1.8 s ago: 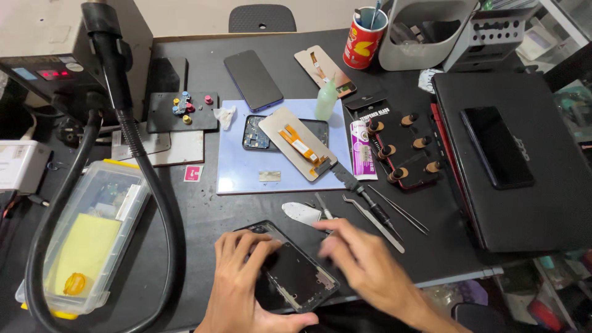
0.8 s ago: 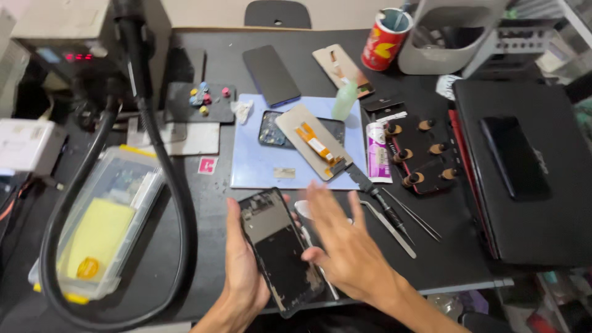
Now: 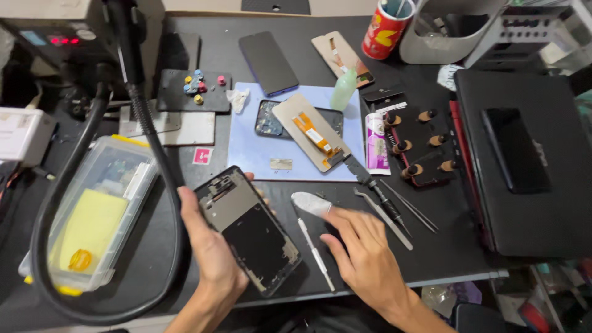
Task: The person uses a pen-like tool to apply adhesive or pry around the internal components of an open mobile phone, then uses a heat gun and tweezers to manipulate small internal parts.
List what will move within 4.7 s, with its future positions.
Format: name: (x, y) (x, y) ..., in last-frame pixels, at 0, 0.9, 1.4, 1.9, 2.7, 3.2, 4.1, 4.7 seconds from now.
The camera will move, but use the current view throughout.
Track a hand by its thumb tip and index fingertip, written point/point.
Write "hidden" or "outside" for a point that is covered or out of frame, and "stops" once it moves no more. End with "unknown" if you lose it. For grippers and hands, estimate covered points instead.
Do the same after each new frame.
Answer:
black and silver phone frame: (246, 231) (214, 229) (255, 249) (263, 253) (237, 232) (233, 226) (249, 237) (252, 237)
silver pen-like scalpel: (314, 252) (278, 230) (317, 196) (308, 198) stops
left hand: (180, 190)/(249, 180) (136, 190)/(214, 171) (195, 193)/(274, 194) (219, 189)/(281, 196) (184, 180)/(254, 182) (178, 176)/(244, 180) (185, 195)/(260, 187) (187, 191)/(261, 187)
right hand: (323, 239)/(327, 213) (299, 242)/(292, 229) (327, 209)/(326, 193) (264, 264)/(260, 184) (279, 332)/(247, 261) outside/(274, 277) (267, 258)/(260, 238) (278, 245)/(267, 249)

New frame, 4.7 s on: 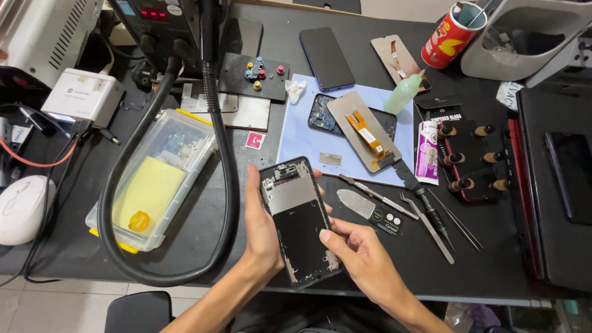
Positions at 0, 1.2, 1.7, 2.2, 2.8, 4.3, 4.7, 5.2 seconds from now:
black and silver phone frame: (300, 222) (326, 266) (322, 269) (317, 265) (299, 237) (319, 171) (292, 183) (301, 187)
screen panel with orange flex cable: (364, 132) (364, 132) (364, 132) (364, 132) (364, 132) (360, 128) (354, 126) (365, 146)
left hand: (247, 167)/(316, 174) (301, 191)/(365, 236) (312, 194)/(361, 252) (305, 190)/(356, 247) (311, 196)/(319, 206) (307, 155)/(314, 149) (285, 142)/(299, 151) (296, 140)/(307, 154)
right hand: (322, 234)/(309, 236) (359, 213)/(357, 215) (352, 223)/(348, 206) (356, 222)/(354, 214) (416, 260)/(420, 251) (360, 155)/(378, 124) (350, 154)/(370, 118) (366, 182)/(382, 145)

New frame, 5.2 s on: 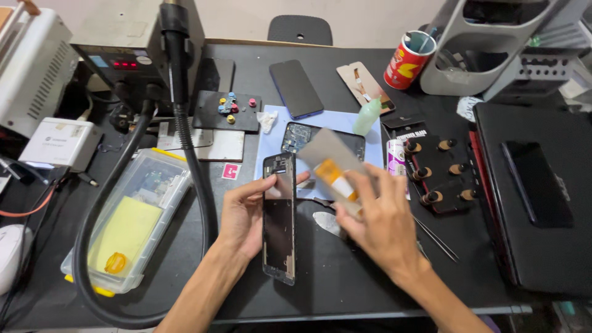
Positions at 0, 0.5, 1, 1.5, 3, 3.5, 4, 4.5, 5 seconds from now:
black and silver phone frame: (279, 217) (296, 195) (289, 202) (271, 173) hidden hidden hidden hidden hidden
screen panel with orange flex cable: (337, 173) (328, 186) (307, 197) (292, 171) (288, 73) (294, 78) stops
black circuit board holder with colored knobs: (227, 111) (227, 111) (227, 111) (227, 111) (227, 111) (227, 111) (230, 103) (249, 100) (304, 238)
left hand: (270, 174)/(283, 186) (276, 179)/(291, 179) (273, 180)/(297, 180) (273, 168)/(288, 161) (261, 155)/(279, 144) (267, 158)/(284, 148) (287, 166)/(302, 156) (249, 156)/(266, 143) (231, 156)/(247, 142)
right hand: (342, 207)/(352, 171) (327, 218)/(345, 185) (308, 235)/(324, 194) (291, 203)/(303, 157) (295, 102)/(292, 58) (253, 134)/(250, 88) (251, 133)/(251, 91) (269, 135)/(269, 79) (327, 272)/(317, 206)

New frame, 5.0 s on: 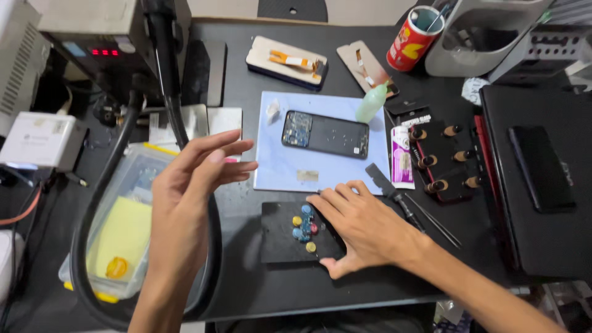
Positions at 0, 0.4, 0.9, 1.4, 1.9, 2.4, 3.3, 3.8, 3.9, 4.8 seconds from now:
silver pen-like scalpel: (337, 190) (337, 190) (361, 203) (382, 192) (368, 172) stops
black circuit board holder with colored knobs: (302, 232) (308, 241) (322, 240) (319, 237) (319, 237) (316, 238) (315, 237) (306, 237) stops
black heat gun with hose: (164, 46) (164, 46) (164, 46) (164, 46) (164, 46) (164, 46) (164, 46) (161, 34) (160, 33) (373, 173)
left hand: (221, 153)/(238, 135) (288, 205)/(291, 185) (312, 247)/(306, 208) (317, 256)/(307, 212) (321, 258)/(308, 210) (320, 256)/(307, 209) (316, 251)/(305, 206) (189, 94)/(159, 79) (184, 88)/(173, 85) (341, 238)/(327, 199)
right hand: (327, 265)/(315, 197) (329, 273)/(317, 211) (372, 218)/(372, 203) (382, 210)/(385, 200) (370, 221)/(371, 203) (359, 221)/(354, 202) (355, 203)/(360, 200) (342, 202)/(348, 198) (345, 196)/(349, 193) (357, 208)/(336, 187)

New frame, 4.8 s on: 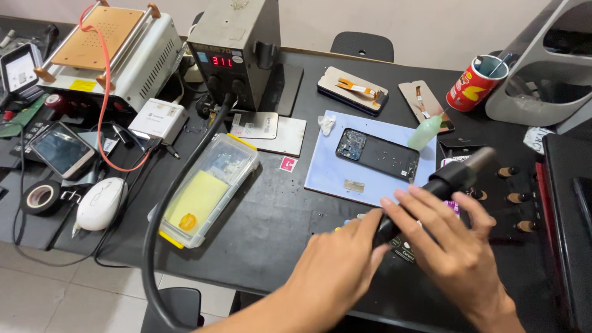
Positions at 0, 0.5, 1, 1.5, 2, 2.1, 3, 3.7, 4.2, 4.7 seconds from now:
black heat gun with hose: (427, 194) (422, 183) (386, 190) (324, 150) (310, 142) (310, 143) (275, 134) (324, 160) (338, 194) (380, 233)
curved silver tweezers: hidden (493, 304) (466, 272) (453, 256) (418, 263) (407, 268) (404, 264) (399, 268) (408, 234) (428, 248)
left hand: (385, 250)/(378, 212) (375, 246)/(362, 200) (396, 202)/(388, 146) (329, 153)/(311, 137) (303, 131)/(295, 137) (303, 130)/(294, 138) (271, 123)/(263, 129) (324, 157)/(313, 152) (360, 189)/(346, 190) (414, 236)/(416, 207)
right hand: (406, 228)/(389, 201) (406, 195)/(413, 164) (407, 206)/(418, 157) (451, 264)/(462, 252) (410, 272)/(413, 263) (392, 270)/(396, 260) (402, 274)/(398, 255) (405, 271)/(403, 265) (421, 243)/(415, 237) (445, 264)/(437, 252)

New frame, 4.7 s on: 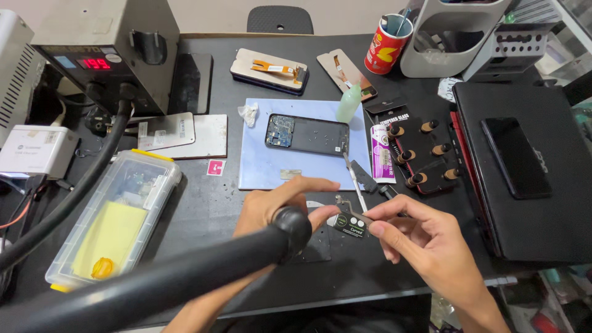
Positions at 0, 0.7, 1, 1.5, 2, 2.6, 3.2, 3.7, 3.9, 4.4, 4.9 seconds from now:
black heat gun with hose: (292, 227) (291, 232) (290, 231) (261, 204) (287, 186) (290, 185) (304, 205) (304, 205) (291, 188) stops
curved silver tweezers: (361, 216) (362, 221) (362, 221) (363, 209) (341, 220) (344, 223) (349, 214) (347, 208) (349, 206) (348, 218) (347, 219)
left hand: (338, 213)/(334, 184) (335, 215)/(335, 195) (334, 215)/(335, 194) (314, 200)/(307, 173) (299, 184)/(298, 155) (313, 191)/(303, 187) (353, 231)/(311, 214) (340, 217)/(319, 215) (316, 196)/(304, 184) (313, 188)/(302, 182) (315, 191)/(305, 176)
right hand: (376, 228)/(368, 219) (375, 233)/(366, 221) (375, 232)/(367, 221) (380, 222)/(373, 212) (348, 230)/(342, 223) (349, 231)/(345, 223) (365, 232)/(354, 222) (358, 225)/(353, 213) (358, 219)/(354, 210) (352, 228)/(348, 220) (353, 228)/(349, 220)

